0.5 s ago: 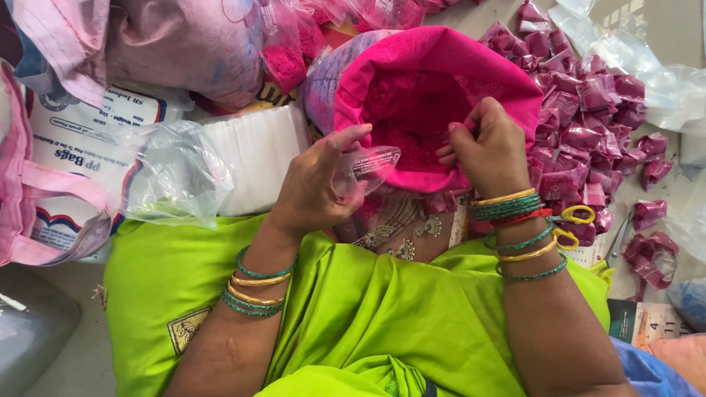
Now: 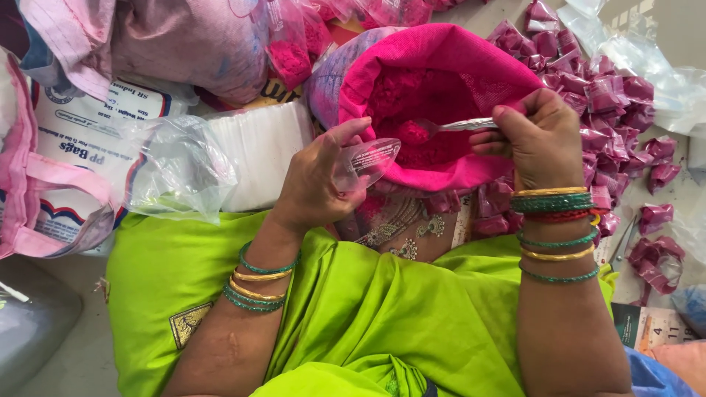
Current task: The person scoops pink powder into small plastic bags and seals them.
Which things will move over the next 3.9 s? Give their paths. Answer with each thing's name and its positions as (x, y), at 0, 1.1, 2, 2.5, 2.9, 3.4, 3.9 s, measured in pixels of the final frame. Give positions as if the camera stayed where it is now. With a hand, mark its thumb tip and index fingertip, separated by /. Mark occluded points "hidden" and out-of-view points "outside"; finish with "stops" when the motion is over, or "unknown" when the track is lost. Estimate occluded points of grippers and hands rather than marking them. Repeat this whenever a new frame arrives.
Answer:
metal spoon: (458, 126) (458, 131) (502, 87) (448, 135) (444, 125) (460, 117) (420, 134)
left hand: (369, 177)/(337, 117) (368, 176)/(368, 117) (367, 176)/(350, 111) (364, 178)/(351, 110) (364, 180)/(352, 113) (370, 184)/(361, 116) (370, 187)/(360, 116)
right hand: (500, 105)/(512, 108) (524, 101)/(532, 107) (580, 74)/(593, 82) (465, 115)/(483, 112) (485, 104)/(496, 107) (524, 91)/(529, 90) (458, 114)/(475, 112)

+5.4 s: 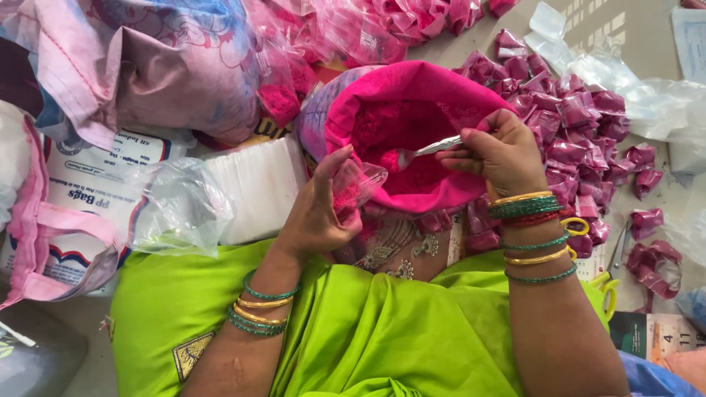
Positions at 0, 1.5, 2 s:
metal spoon: (430, 149) (366, 188) (435, 140)
right hand: (468, 127)/(481, 126) (395, 181)/(400, 175) (460, 125)/(477, 122)

